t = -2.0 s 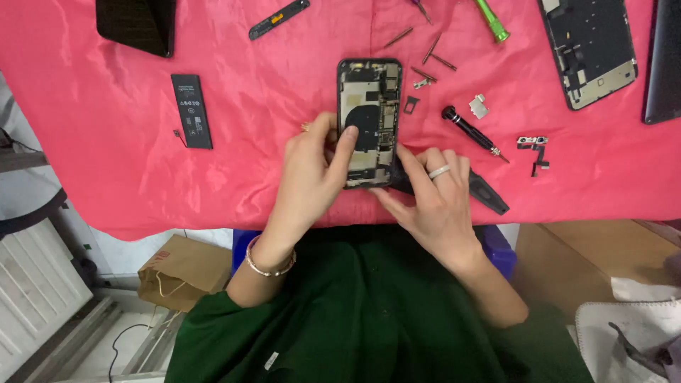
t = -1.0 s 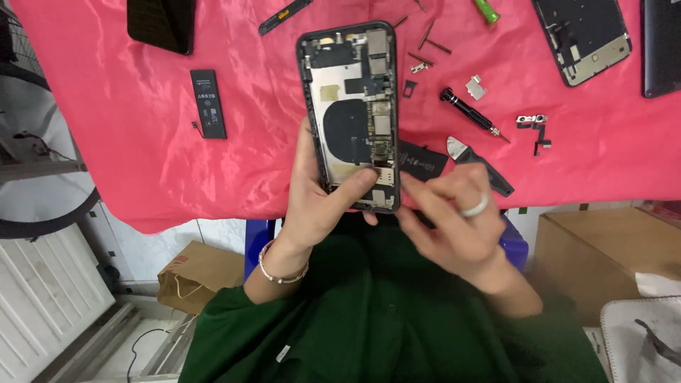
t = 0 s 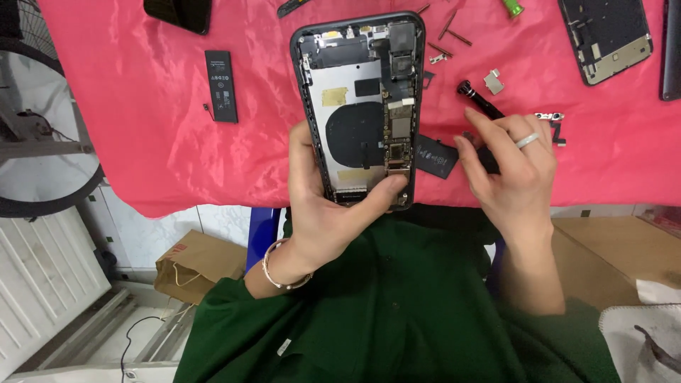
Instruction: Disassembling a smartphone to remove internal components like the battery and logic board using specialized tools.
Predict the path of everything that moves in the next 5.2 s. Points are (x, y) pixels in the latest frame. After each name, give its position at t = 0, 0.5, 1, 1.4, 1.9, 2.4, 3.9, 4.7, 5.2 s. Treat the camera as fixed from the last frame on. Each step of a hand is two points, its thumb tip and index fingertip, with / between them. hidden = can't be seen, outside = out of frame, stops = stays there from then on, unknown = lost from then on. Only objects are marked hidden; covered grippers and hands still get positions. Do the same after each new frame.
opened smartphone chassis: (358, 112) (366, 121) (377, 129) (376, 132) (394, 137) (406, 143) (341, 122) outside hidden
left hand: (399, 178)/(339, 125) (368, 181)/(343, 131) (403, 197)/(350, 139) (407, 199)/(347, 145) (413, 194)/(358, 140) (428, 204)/(379, 140) (281, 127)/(342, 98) outside unknown
right hand: (462, 131)/(468, 111) (477, 134)/(483, 122) (455, 176)/(454, 161) (476, 159)/(474, 147) (475, 165)/(477, 147) (458, 154)/(480, 129) (419, 91)/(415, 91) (608, 50)/(631, 47) unknown

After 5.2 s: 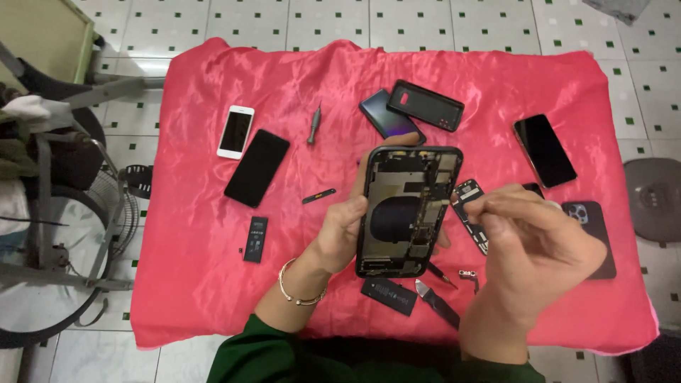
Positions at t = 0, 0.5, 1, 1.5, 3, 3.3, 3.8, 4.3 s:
opened smartphone chassis: (406, 211) (427, 224) (433, 252) (435, 263) (411, 256) (411, 259) (422, 267) (426, 273)
left hand: (365, 198)/(412, 143) (395, 198)/(453, 173) (400, 204)/(463, 201) (411, 208)/(476, 204) (391, 201)/(403, 192) (396, 208)/(410, 196) (404, 200)/(417, 191) (400, 206)/(412, 195)
right hand: (483, 205)/(491, 204) (500, 213)/(507, 213) (543, 277)/(520, 275) (542, 324)/(522, 297) (417, 303)/(423, 298) (412, 313)/(416, 313) (426, 330)/(429, 320) (434, 336)/(436, 332)

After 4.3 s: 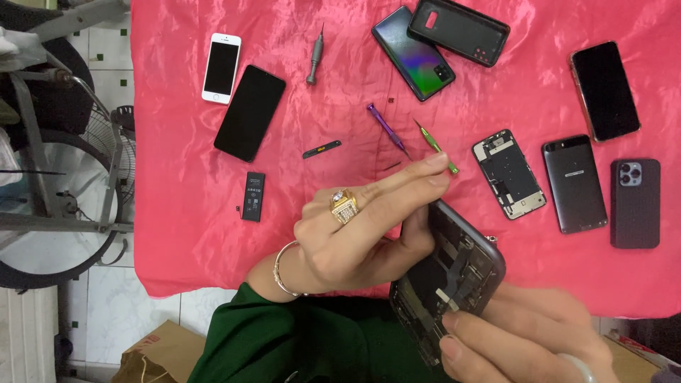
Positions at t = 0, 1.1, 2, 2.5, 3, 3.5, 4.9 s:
opened smartphone chassis: (446, 279) (448, 284) (463, 237) (414, 212) (412, 221) (422, 227) (447, 239)
left hand: (418, 193)/(437, 181) (406, 190)/(423, 177) (427, 177)/(436, 120) (404, 149)/(423, 129) (403, 161)/(420, 140) (409, 172)/(426, 148) (422, 203)/(437, 180)
right hand: (448, 342)/(451, 339) (505, 347)/(485, 320) (528, 222)/(524, 243) (579, 146)/(588, 124) (541, 159)/(552, 148) (534, 161)/(552, 156) (469, 204)/(472, 195)

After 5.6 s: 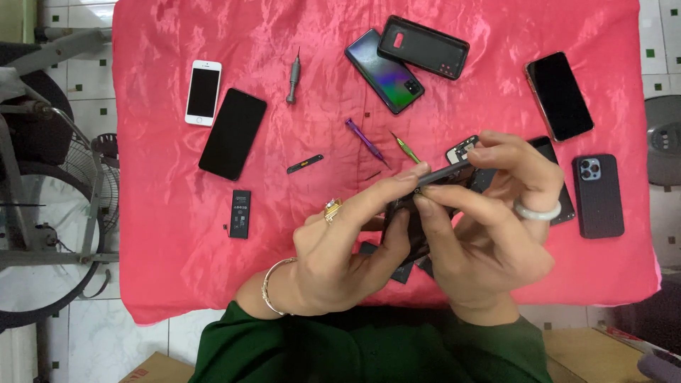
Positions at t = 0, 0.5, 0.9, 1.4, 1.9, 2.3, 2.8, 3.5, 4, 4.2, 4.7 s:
opened smartphone chassis: (424, 218) (432, 215) (431, 213) (431, 210) (426, 214) (413, 222) (402, 220) (400, 221) (404, 223) stops
tiny metal phone component: (417, 191) hidden hidden hidden (442, 197) (459, 188) (478, 178) (479, 188) stops
left hand: (402, 205)/(405, 177) (411, 205)/(415, 182) (409, 202)/(414, 181) (412, 202)/(416, 174) (402, 198)/(393, 154) (382, 190)/(387, 171) (367, 181)/(372, 148) (370, 174)/(370, 129) (372, 179)/(372, 136) (373, 187)/(374, 145) (375, 186)/(376, 143)
right hand: (425, 187)/(434, 187) (434, 194)/(440, 187) (434, 194)/(441, 187) (435, 185)/(439, 182) (454, 196)/(459, 189) (498, 175)/(498, 172) (489, 177)/(490, 168) (485, 183)/(485, 180) (483, 187)/(490, 180) (486, 188)/(491, 182) (479, 190)/(487, 180)

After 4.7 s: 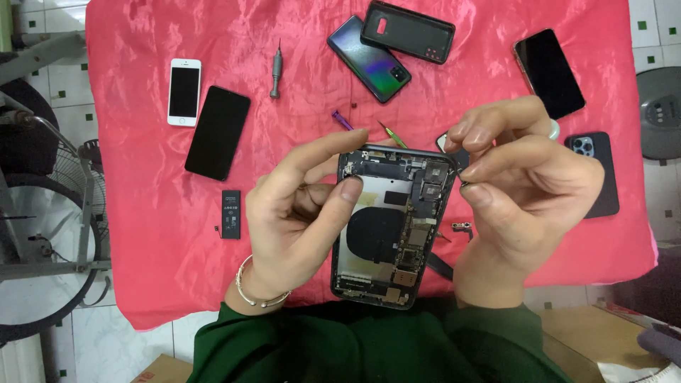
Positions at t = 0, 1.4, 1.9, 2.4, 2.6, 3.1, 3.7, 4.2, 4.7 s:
opened smartphone chassis: (389, 226) (396, 233) (397, 231) (397, 230) (400, 230) (414, 215) (410, 220) (402, 218) (398, 226)
tiny metal phone component: (464, 184) (474, 199) (453, 204) (417, 197) hidden hidden hidden hidden hidden
left hand: (356, 184)/(355, 139) (374, 199)/(377, 161) (371, 199)/(375, 161) (377, 205)/(380, 170) (377, 207)/(381, 175) (394, 206)/(399, 183) (387, 201)/(389, 173) (378, 195)/(383, 167) (381, 193)/(385, 165)
right hand: (465, 182)/(472, 171) (459, 196)/(500, 195) (445, 202)/(490, 193) (418, 178)/(447, 187) (413, 181)/(441, 192) (415, 192)/(440, 199) (414, 187)/(438, 197) (426, 180)/(429, 187) (414, 188)/(427, 199)

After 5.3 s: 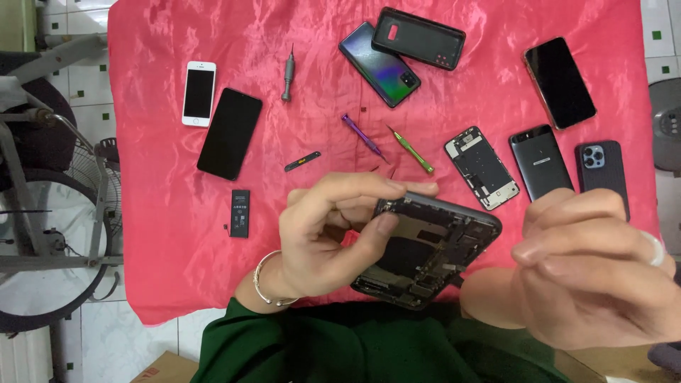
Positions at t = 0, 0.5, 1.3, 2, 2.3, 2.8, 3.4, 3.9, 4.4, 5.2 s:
opened smartphone chassis: (421, 250) (414, 223) (407, 250) (412, 231) (413, 231) (405, 221) (408, 215) (410, 210) (408, 198) (423, 198)
left hand: (388, 217)/(393, 188) (392, 188)/(396, 164) (402, 188)/(415, 157) (393, 184)/(398, 151) (393, 184)/(397, 152) (393, 176)/(402, 150) (397, 178)/(405, 153) (394, 177)/(416, 171) (422, 184)/(422, 164) (420, 181)/(420, 168)
right hand: (524, 261)/(554, 266) (476, 177)/(488, 183) (500, 195)/(516, 181) (492, 179)/(507, 167) (481, 174)/(493, 167) (451, 175)/(470, 170) (448, 164)/(453, 163) (441, 173)/(460, 167) (421, 174)/(453, 164) (446, 170)/(475, 156)

